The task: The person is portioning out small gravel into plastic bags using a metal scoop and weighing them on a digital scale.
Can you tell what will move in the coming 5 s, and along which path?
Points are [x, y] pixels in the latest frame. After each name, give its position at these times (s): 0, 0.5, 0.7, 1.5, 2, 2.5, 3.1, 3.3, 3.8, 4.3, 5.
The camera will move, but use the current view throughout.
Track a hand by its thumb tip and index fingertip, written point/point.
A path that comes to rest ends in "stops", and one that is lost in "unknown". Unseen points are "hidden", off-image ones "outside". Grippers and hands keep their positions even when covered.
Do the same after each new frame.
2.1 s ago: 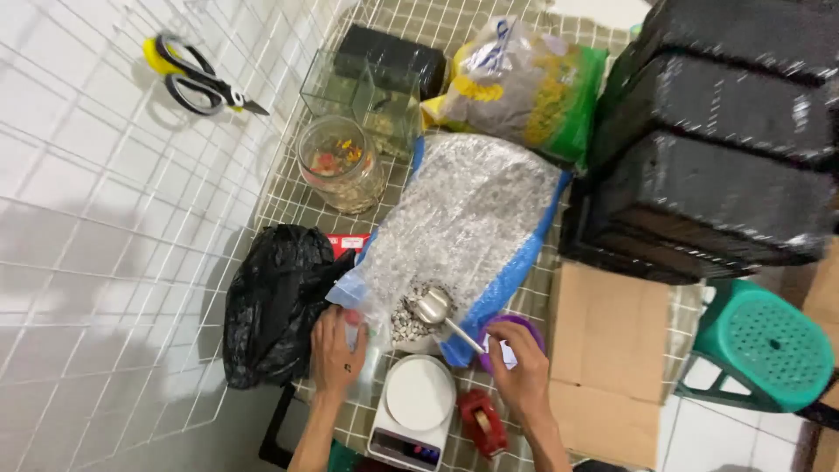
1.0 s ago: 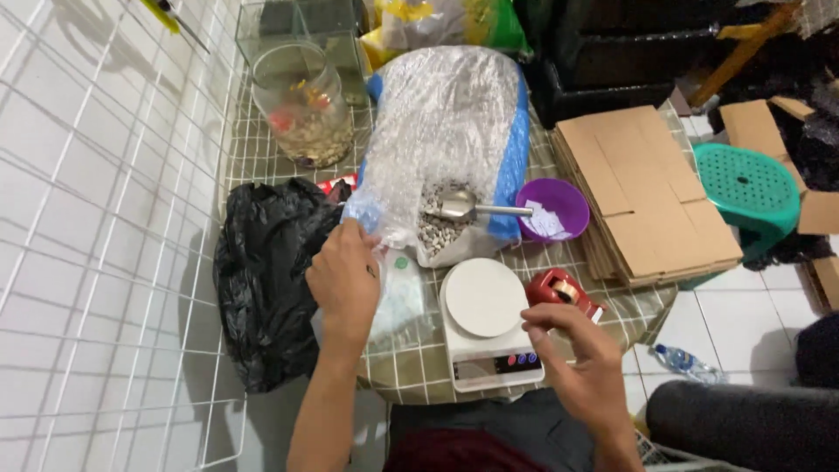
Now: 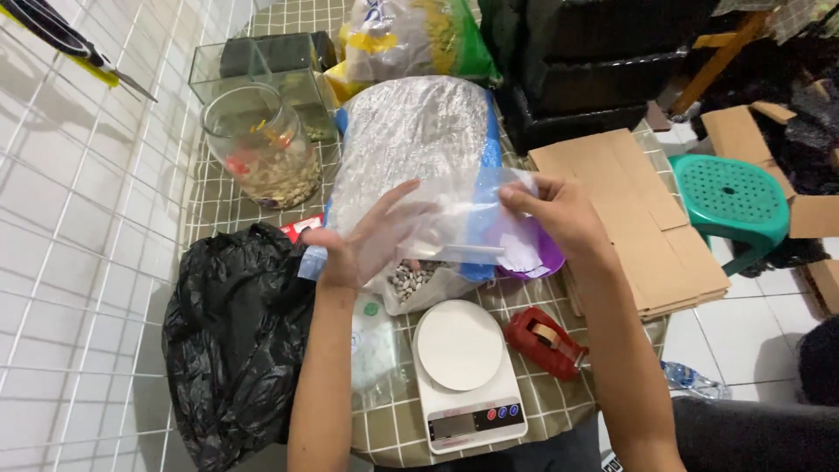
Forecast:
small clear plastic bag: [459, 214] [447, 221] [439, 220] [405, 217] [422, 199] [432, 212] [428, 218] [414, 212] [411, 209] [430, 212] [444, 199]
left hand: [310, 243]/[420, 180] [394, 200]/[397, 196] [387, 195]/[390, 192] [349, 189]/[357, 195] [403, 207]/[401, 221] [450, 234]/[458, 243] [444, 225]/[461, 233] [440, 224]/[459, 221] [424, 215]/[446, 213] [405, 208]/[413, 224] [427, 228]/[433, 250]
right hand: [495, 197]/[503, 198] [505, 205]/[513, 210] [500, 210]/[499, 209] [475, 212]/[480, 200] [423, 242]/[433, 213] [454, 225]/[462, 202] [468, 216]/[476, 225] [458, 220]/[469, 211] [480, 218]/[474, 217] [470, 221]/[478, 214] [469, 226]/[464, 227]

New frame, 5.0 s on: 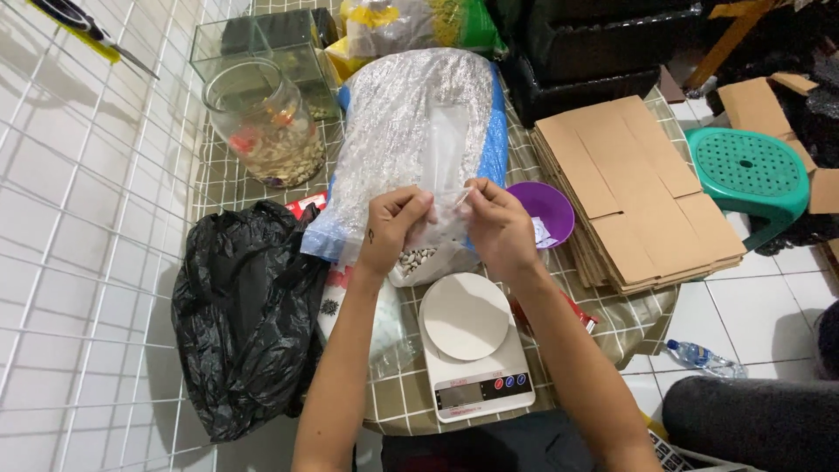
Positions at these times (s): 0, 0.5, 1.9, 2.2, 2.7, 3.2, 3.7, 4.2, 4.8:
small clear plastic bag: [446, 164] [466, 137] [402, 140] [396, 142] [412, 137] [422, 153] [425, 139] [429, 138] [435, 193]
left hand: [430, 193]/[436, 217] [479, 251]/[433, 152] [392, 185]/[379, 167] [402, 185]/[398, 172] [392, 178]/[387, 175] [400, 187]/[406, 189] [407, 182]/[400, 181] [414, 179]/[406, 166] [409, 196]/[402, 178]
right hand: [472, 190]/[467, 192] [479, 218]/[499, 171] [411, 193]/[427, 145] [435, 191]/[440, 173] [467, 179]/[477, 159] [473, 175]/[470, 174] [469, 163]/[471, 160] [469, 161]/[469, 158] [464, 190]/[494, 163]

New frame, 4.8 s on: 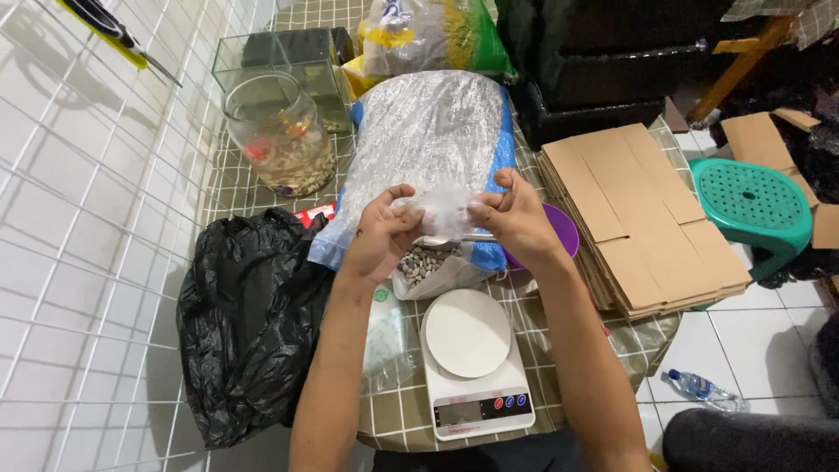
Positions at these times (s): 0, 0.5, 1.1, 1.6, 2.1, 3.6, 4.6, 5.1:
small clear plastic bag: [443, 210] [438, 201] [435, 178] [436, 169] [433, 171] [393, 201] [375, 201] [376, 204]
metal scoop: [459, 237] [459, 237] [459, 237] [459, 237] [459, 237] [459, 237] [459, 237] [440, 242]
left hand: [418, 211]/[412, 194] [437, 226]/[413, 183] [402, 207]/[402, 209] [412, 203]/[416, 226] [410, 200]/[412, 214] [375, 189]/[420, 181] [371, 181]/[376, 173] [385, 190]/[366, 182]
right hand: [472, 208]/[503, 184] [448, 227]/[482, 185] [459, 189]/[472, 183] [477, 176]/[493, 188] [475, 185]/[477, 181] [424, 227]/[432, 211] [489, 257]/[489, 224] [476, 267]/[472, 257]

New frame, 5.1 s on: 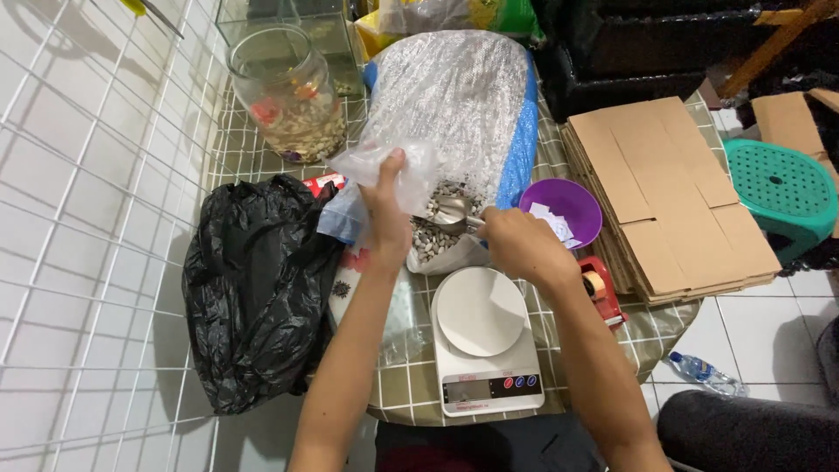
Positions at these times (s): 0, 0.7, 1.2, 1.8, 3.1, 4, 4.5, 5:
small clear plastic bag: [391, 173] [372, 183] [364, 169] [384, 172] [396, 177] [374, 172] [378, 174] [380, 175]
metal scoop: [459, 216] [445, 206] [466, 202] [491, 197] [476, 203] [445, 206] [459, 200] [479, 190]
left hand: [402, 158]/[380, 149] [367, 172]/[378, 156] [327, 163]/[343, 158] [360, 153]/[376, 144] [367, 152]/[384, 143] [332, 162]/[362, 138] [333, 164]/[368, 146] [337, 161]/[366, 153]
right hand: [493, 244]/[488, 233] [476, 234]/[475, 225] [503, 221]/[502, 206] [528, 213]/[525, 204] [507, 195]/[512, 194] [463, 225]/[471, 222] [500, 224]/[490, 201] [518, 195]/[512, 188]

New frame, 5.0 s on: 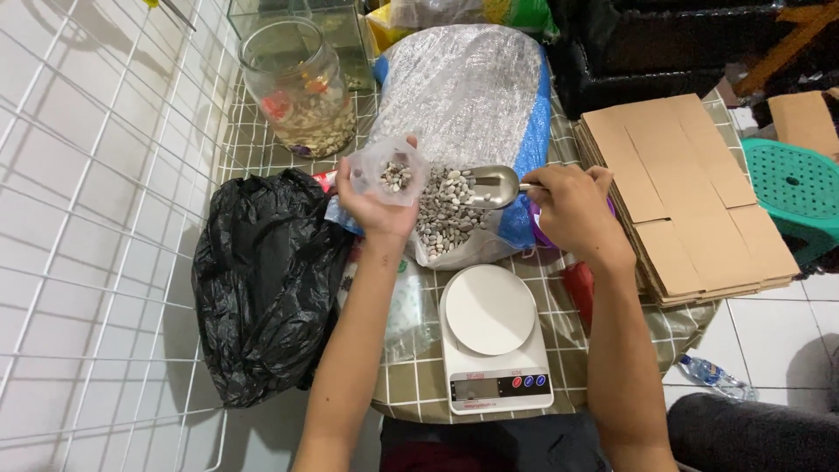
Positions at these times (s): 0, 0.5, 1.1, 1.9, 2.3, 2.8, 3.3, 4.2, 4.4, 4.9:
small clear plastic bag: [389, 172] [392, 171] [394, 179] [394, 176] [378, 171] [376, 170] [396, 170] [408, 168] [410, 167] [462, 180]
metal scoop: [490, 187] [497, 176] [409, 181] [493, 216] [455, 208] [449, 199] [512, 196] [484, 171] [495, 222] [497, 215]
left hand: [346, 157]/[375, 149] [348, 158]/[373, 151] [362, 154]/[388, 153] [348, 157]/[378, 146] [329, 156]/[361, 145] [328, 158]/[365, 143] [352, 154]/[376, 140] [373, 151]/[397, 141] [376, 148]/[404, 141] [424, 155]/[465, 147]
right hand: [529, 193]/[523, 186] [535, 182]/[531, 177] [455, 195]/[433, 190] [524, 215]/[530, 205] [484, 224]/[483, 221] [486, 215]/[477, 205] [551, 205]/[548, 193] [525, 202]/[528, 187] [532, 240]/[528, 229] [479, 220]/[488, 151]

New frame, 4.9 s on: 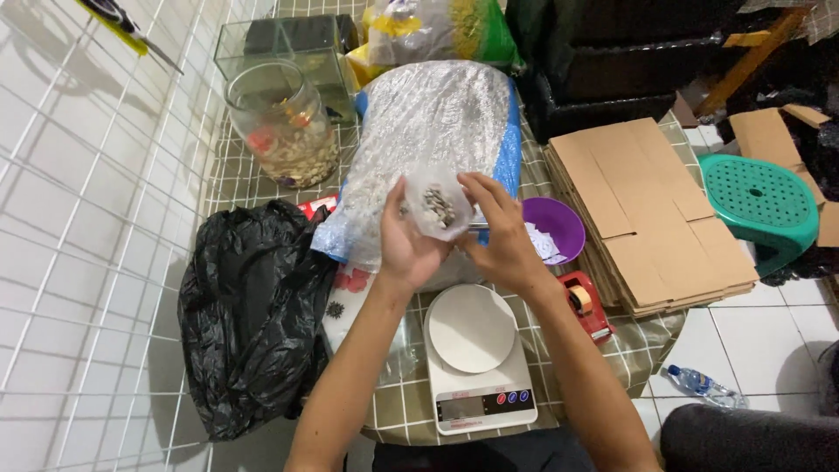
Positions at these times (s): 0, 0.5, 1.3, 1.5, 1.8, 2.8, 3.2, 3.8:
small clear plastic bag: [438, 205] [498, 205] [470, 191] [470, 195] [443, 197] [451, 198] [471, 212] [477, 228]
left hand: [402, 182]/[440, 173] [503, 229]/[487, 200] [479, 215]/[465, 194] [472, 216]/[460, 202] [444, 199]/[440, 193] [454, 208]/[440, 219] [475, 231]/[465, 217] [472, 249]/[469, 235]
right hand: [456, 241]/[460, 177] [517, 186]/[529, 190] [489, 214]/[506, 180] [490, 218]/[507, 194] [527, 288]/[538, 247] [504, 365]/[521, 304] [477, 230]/[484, 210] [494, 227]/[488, 228]

